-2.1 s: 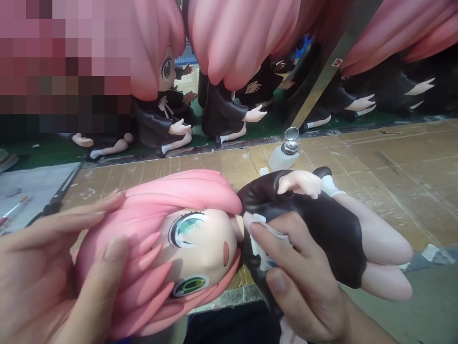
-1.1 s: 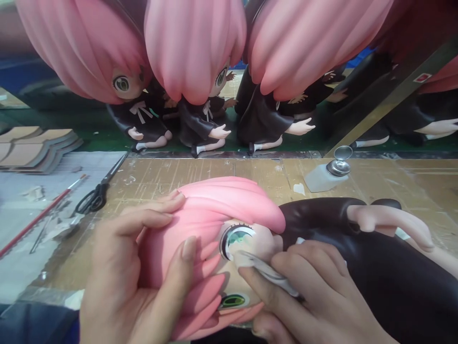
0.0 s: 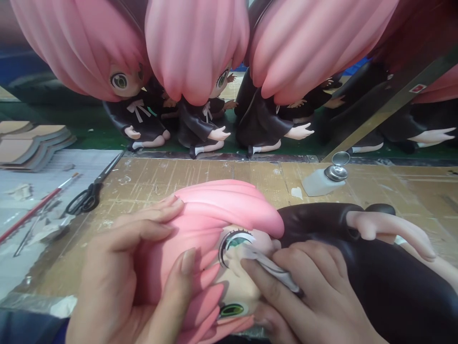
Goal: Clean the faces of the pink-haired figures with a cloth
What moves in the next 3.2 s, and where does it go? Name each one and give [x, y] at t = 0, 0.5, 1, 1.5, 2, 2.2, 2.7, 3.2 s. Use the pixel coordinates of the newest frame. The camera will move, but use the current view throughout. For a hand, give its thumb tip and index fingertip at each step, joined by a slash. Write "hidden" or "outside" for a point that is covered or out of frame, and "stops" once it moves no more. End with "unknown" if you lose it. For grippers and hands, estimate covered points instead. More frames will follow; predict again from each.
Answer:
pink-haired figure in black dress: [281, 258] [281, 259] [281, 259] [283, 262] [287, 274] [287, 287] outside outside
green-stained white cloth: [266, 268] [250, 246] [273, 255] [253, 246] [279, 255] hidden hidden hidden
right hand: [252, 299]/[237, 255] [257, 288]/[242, 246] [261, 277]/[244, 244] [256, 282]/[243, 247] [270, 291]/[252, 249] unknown

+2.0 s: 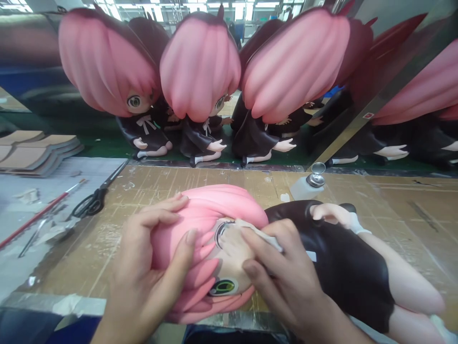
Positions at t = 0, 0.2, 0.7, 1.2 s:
pink-haired figure in black dress: [268, 256] [265, 259] [283, 301] [283, 301]
green-stained white cloth: [259, 235] [353, 336] hidden hidden
left hand: [188, 232]/[177, 218] [191, 254]/[185, 236] unknown
right hand: [253, 261]/[240, 231] [344, 291]/[323, 268] unknown

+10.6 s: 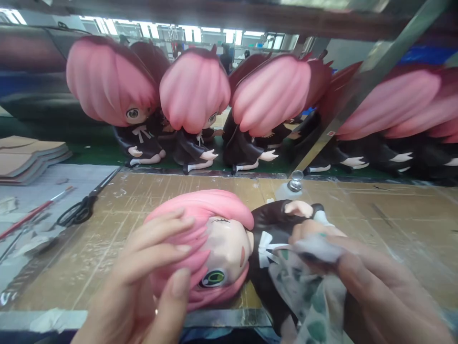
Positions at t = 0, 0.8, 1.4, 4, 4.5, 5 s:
pink-haired figure in black dress: [250, 248] [299, 325] [299, 325] hidden [248, 242] [245, 240]
green-stained white cloth: [311, 287] hidden hidden [298, 184] [286, 203] [263, 239]

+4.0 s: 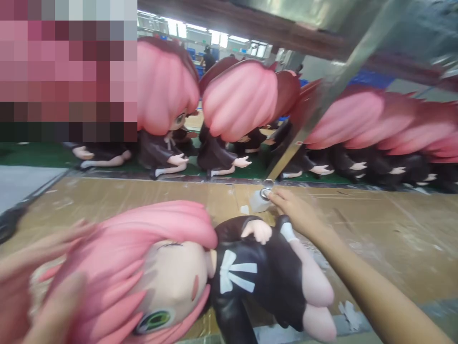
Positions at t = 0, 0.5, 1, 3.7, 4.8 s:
green-stained white cloth: [268, 194] [251, 217] [215, 269] [214, 261] [215, 259]

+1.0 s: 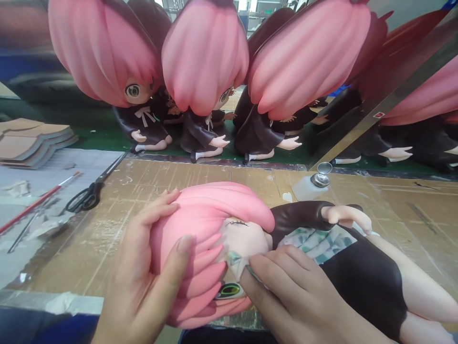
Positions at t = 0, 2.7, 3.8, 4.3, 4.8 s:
green-stained white cloth: [290, 248] [287, 241] [294, 239] [295, 234] [299, 232]
right hand: [255, 284]/[235, 275] [246, 270]/[232, 267] [252, 273]/[239, 251] [251, 265]/[240, 243] [246, 252]/[240, 238]

